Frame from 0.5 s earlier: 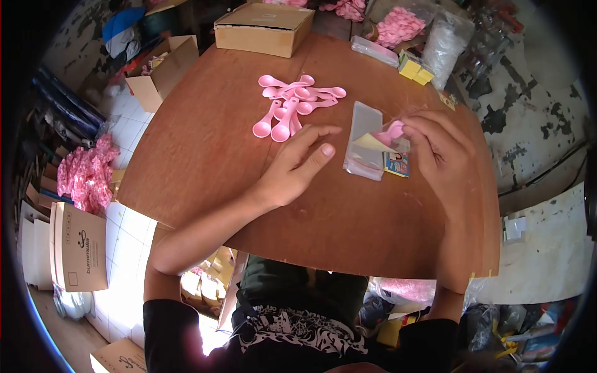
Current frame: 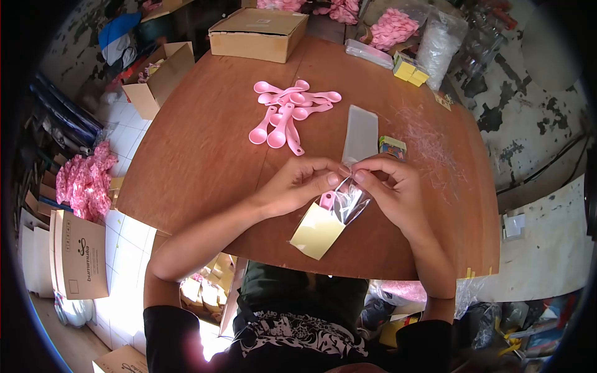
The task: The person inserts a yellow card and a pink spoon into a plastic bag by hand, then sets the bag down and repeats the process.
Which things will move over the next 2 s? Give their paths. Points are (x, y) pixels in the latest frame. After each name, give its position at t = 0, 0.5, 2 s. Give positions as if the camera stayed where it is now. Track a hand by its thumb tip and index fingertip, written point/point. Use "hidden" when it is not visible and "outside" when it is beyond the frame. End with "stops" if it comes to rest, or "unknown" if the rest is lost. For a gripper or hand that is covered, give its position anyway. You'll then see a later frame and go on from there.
clear plastic bag with yellow card and pink spoon: (327, 219) (323, 234) (342, 208)
left hand: (338, 173)/(351, 174) (331, 195)/(346, 185) (339, 178)/(343, 171)
right hand: (358, 174)/(353, 169) (356, 187)/(358, 184) (364, 178)/(360, 173)

